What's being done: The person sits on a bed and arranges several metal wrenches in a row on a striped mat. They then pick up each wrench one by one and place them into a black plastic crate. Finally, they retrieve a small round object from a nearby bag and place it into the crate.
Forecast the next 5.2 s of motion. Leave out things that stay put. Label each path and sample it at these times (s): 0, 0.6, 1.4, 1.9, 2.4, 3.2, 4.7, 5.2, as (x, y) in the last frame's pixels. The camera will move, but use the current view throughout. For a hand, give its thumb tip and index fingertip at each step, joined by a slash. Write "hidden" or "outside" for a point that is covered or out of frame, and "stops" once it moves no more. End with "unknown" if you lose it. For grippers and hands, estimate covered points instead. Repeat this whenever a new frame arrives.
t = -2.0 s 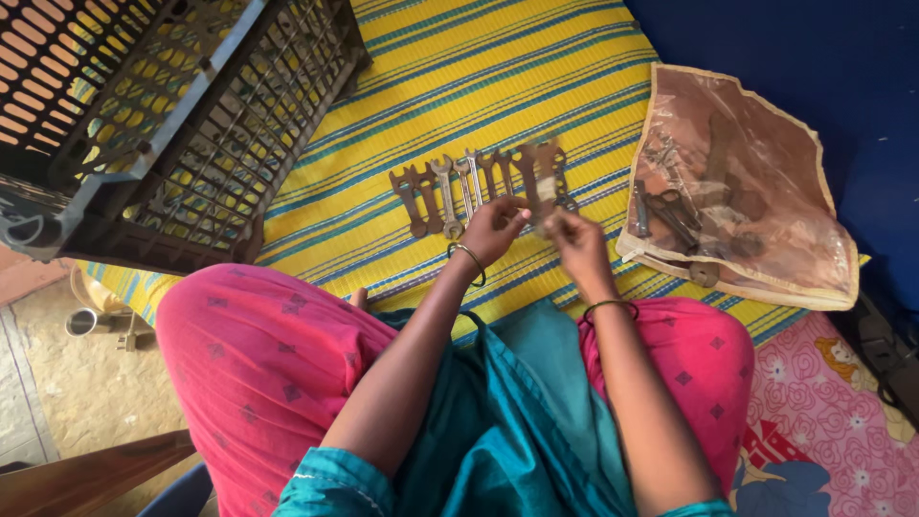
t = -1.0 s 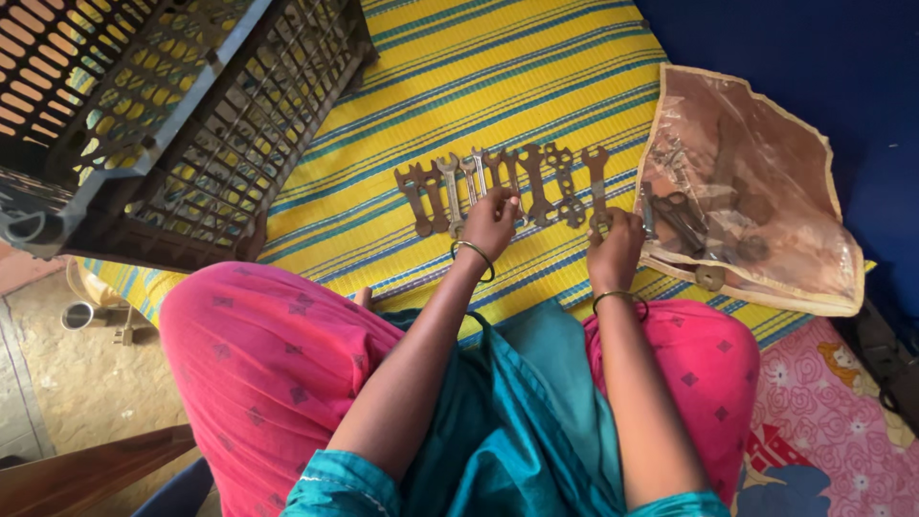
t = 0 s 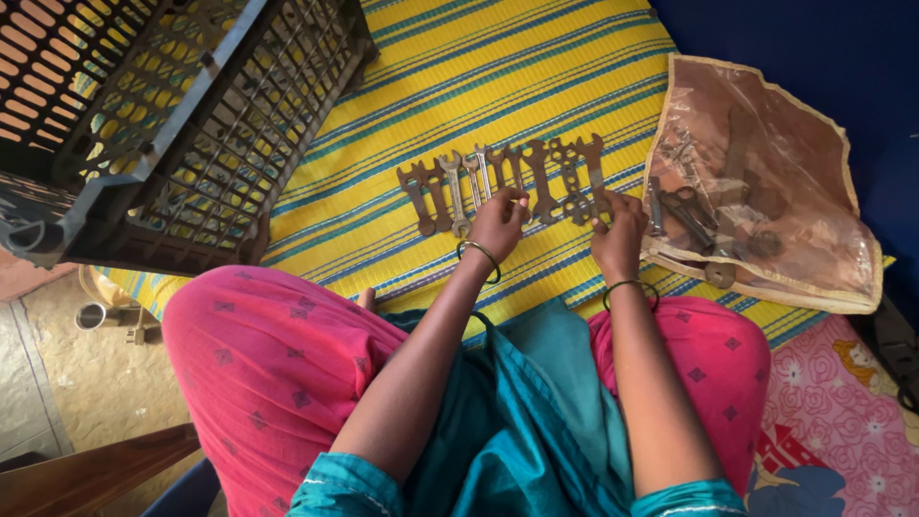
left hand: (525, 199)/(526, 199) (527, 202)/(527, 201) (528, 203)/(527, 201) (529, 204)/(529, 203) (529, 205)/(528, 205) (532, 208)/(531, 209) (517, 229)/(521, 221) (403, 210)/(401, 207)
right hand: (598, 225)/(603, 194) (597, 225)/(602, 194) (595, 221)/(603, 195) (596, 227)/(600, 196) (594, 227)/(603, 196) (597, 229)/(601, 196) (580, 225)/(590, 212) (554, 266)/(561, 263)

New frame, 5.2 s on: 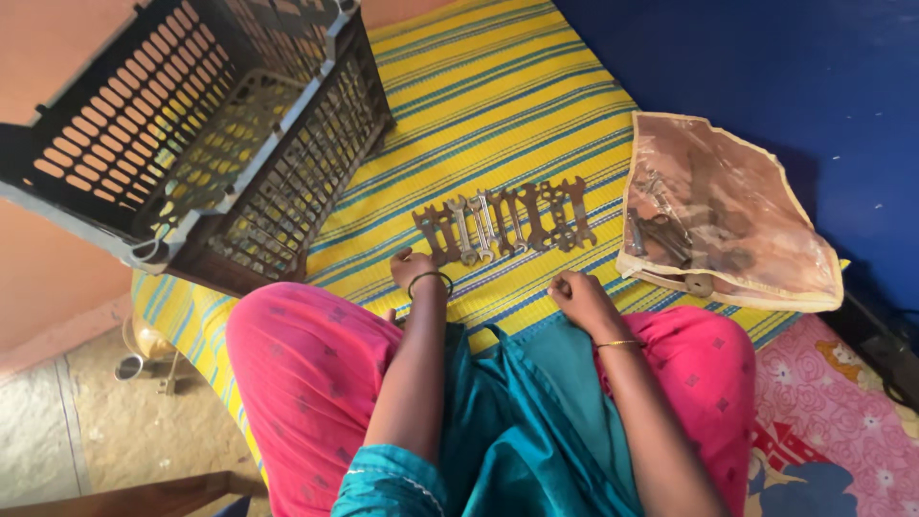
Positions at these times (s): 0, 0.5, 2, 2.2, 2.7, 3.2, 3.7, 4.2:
dull silver open-ended wrench: (462, 230) (463, 230) (465, 224) (464, 220) (541, 265) (559, 257) (617, 213) (607, 215)
left hand: (412, 254)/(410, 251) (482, 253)/(439, 217) (454, 238)/(454, 242) (453, 232)/(455, 231) (541, 270)/(540, 266) (552, 300)/(551, 290) (518, 259)/(517, 256) (550, 310)/(543, 317)
right hand: (550, 290)/(555, 288) (550, 292)/(557, 291) (547, 291)/(553, 289) (546, 290)/(552, 288) (549, 270)/(538, 275) (564, 270)/(558, 272) (611, 226)/(618, 225) (600, 233)/(610, 219)

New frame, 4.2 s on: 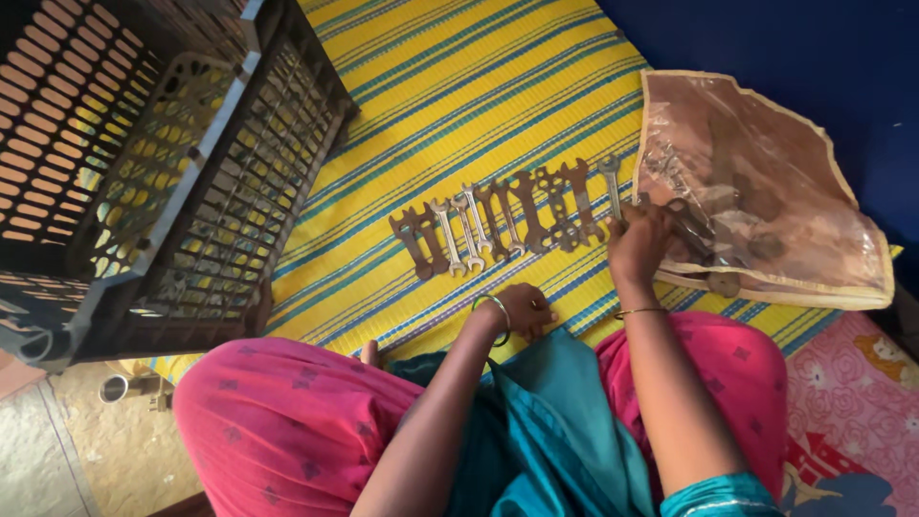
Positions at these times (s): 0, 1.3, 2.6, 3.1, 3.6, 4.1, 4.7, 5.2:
dull silver open-ended wrench: (613, 192) (589, 205) stops
left hand: (555, 316)/(546, 321) (542, 314)/(540, 311) (548, 357)/(550, 349) (537, 366)/(535, 360) (542, 356)/(535, 356) (536, 357)/(528, 356) (505, 394)/(477, 386) (502, 363)/(475, 361)
right hand: (609, 223)/(620, 207) (535, 265)/(541, 264) (549, 419)/(545, 410) (542, 379)/(555, 385) (557, 350)/(564, 347) (665, 255)/(681, 232) (662, 262)/(689, 245) (665, 271)/(684, 256)

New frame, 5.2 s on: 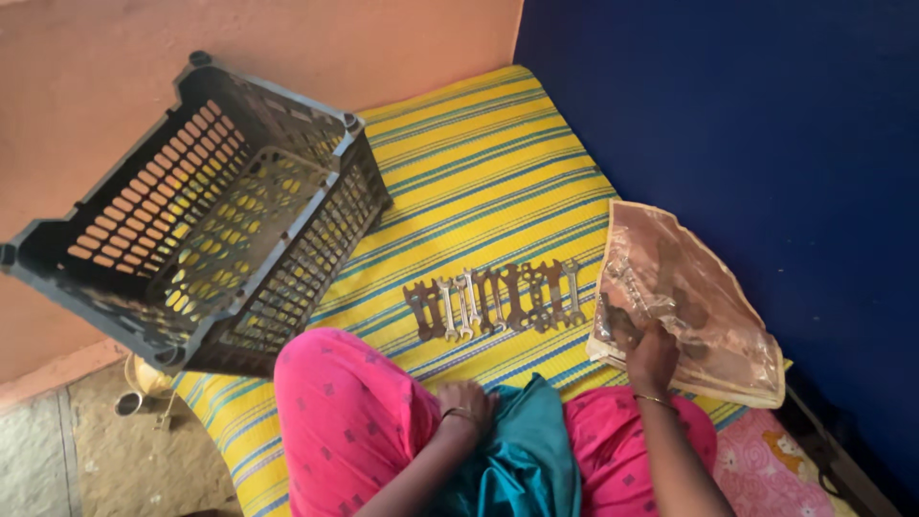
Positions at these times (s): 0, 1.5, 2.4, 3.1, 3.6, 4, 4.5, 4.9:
dark rusty ring-headed opener: hidden (510, 338) (522, 330) (508, 336) (509, 343) (517, 353) (522, 343) (528, 343)
left hand: (497, 396)/(473, 395) (499, 361)/(498, 357) (495, 362)/(497, 357) (494, 359)/(494, 352) stops
right hand: (626, 334)/(640, 323) (518, 358)/(516, 345) (529, 349)/(527, 339) (506, 355)/(502, 352) (506, 356)/(504, 355) (510, 356)/(523, 346) (516, 349)/(518, 354) (525, 347)/(527, 341)

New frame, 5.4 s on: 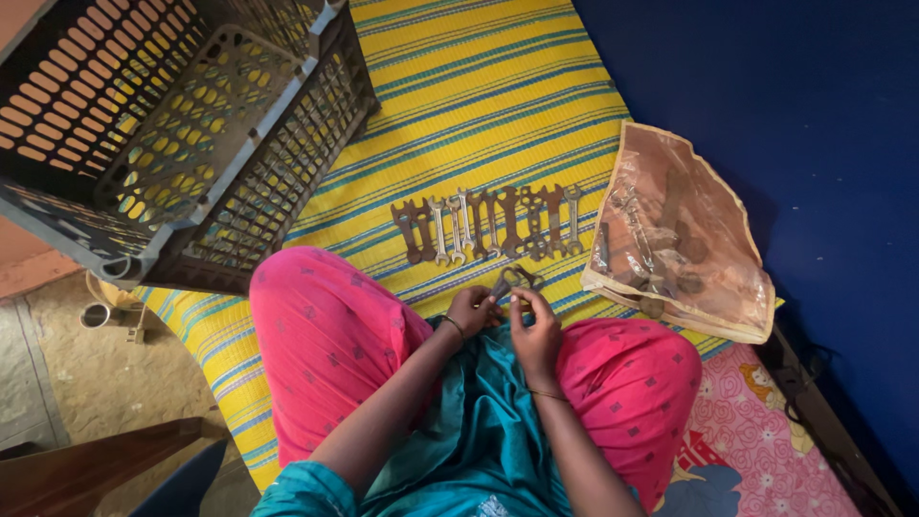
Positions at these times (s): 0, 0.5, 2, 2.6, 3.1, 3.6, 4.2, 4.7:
dark rusty ring-headed opener: (527, 277) (516, 272) (539, 281) (542, 281) (555, 293) (533, 282) (544, 282) (541, 286)
right hand: (516, 299)/(517, 291) (522, 289)/(535, 265) (558, 283)/(559, 282) (562, 281)/(560, 282) (574, 281)/(568, 281) (532, 292)/(530, 283) (551, 286)/(560, 285) (549, 288)/(554, 281)

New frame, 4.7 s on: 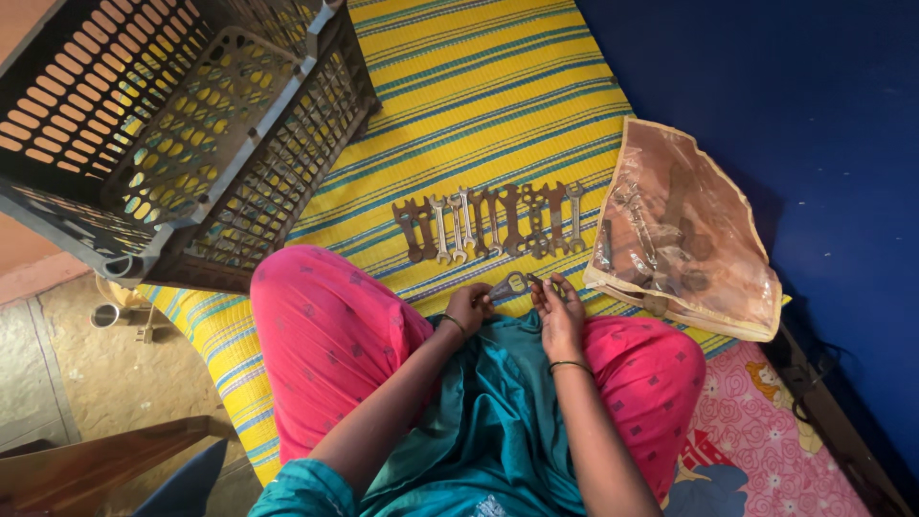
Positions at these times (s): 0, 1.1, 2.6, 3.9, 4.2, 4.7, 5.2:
right hand: (548, 284)/(553, 278) (549, 283)/(556, 279) (523, 297)/(524, 282) (529, 287)/(527, 276) (527, 286)/(526, 278) (534, 286)/(535, 278) (535, 283)/(542, 276)

